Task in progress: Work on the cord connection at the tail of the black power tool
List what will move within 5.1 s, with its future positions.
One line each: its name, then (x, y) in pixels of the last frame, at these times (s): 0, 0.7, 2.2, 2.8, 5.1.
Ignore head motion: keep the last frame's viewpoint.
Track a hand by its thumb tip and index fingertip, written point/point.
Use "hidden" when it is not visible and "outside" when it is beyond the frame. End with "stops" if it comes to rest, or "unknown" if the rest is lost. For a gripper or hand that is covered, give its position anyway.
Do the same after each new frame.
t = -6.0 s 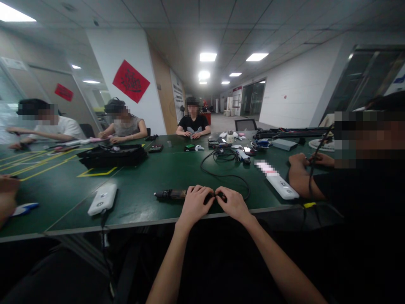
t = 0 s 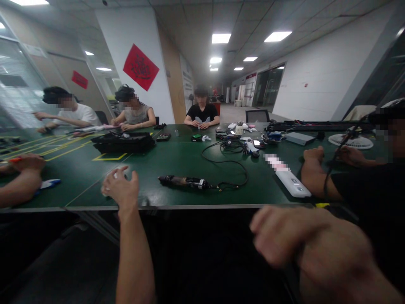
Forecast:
white power bank: (123, 182) (135, 183) (134, 181) (134, 183) (125, 190)
left hand: (136, 171)/(128, 168) (142, 184)/(135, 179) (214, 186)/(215, 181) (141, 184)/(134, 178) unknown
right hand: (312, 290)/(282, 262) (227, 188)/(225, 189) (221, 184)/(217, 184) (222, 185)/(217, 184) (223, 186)/(220, 186)

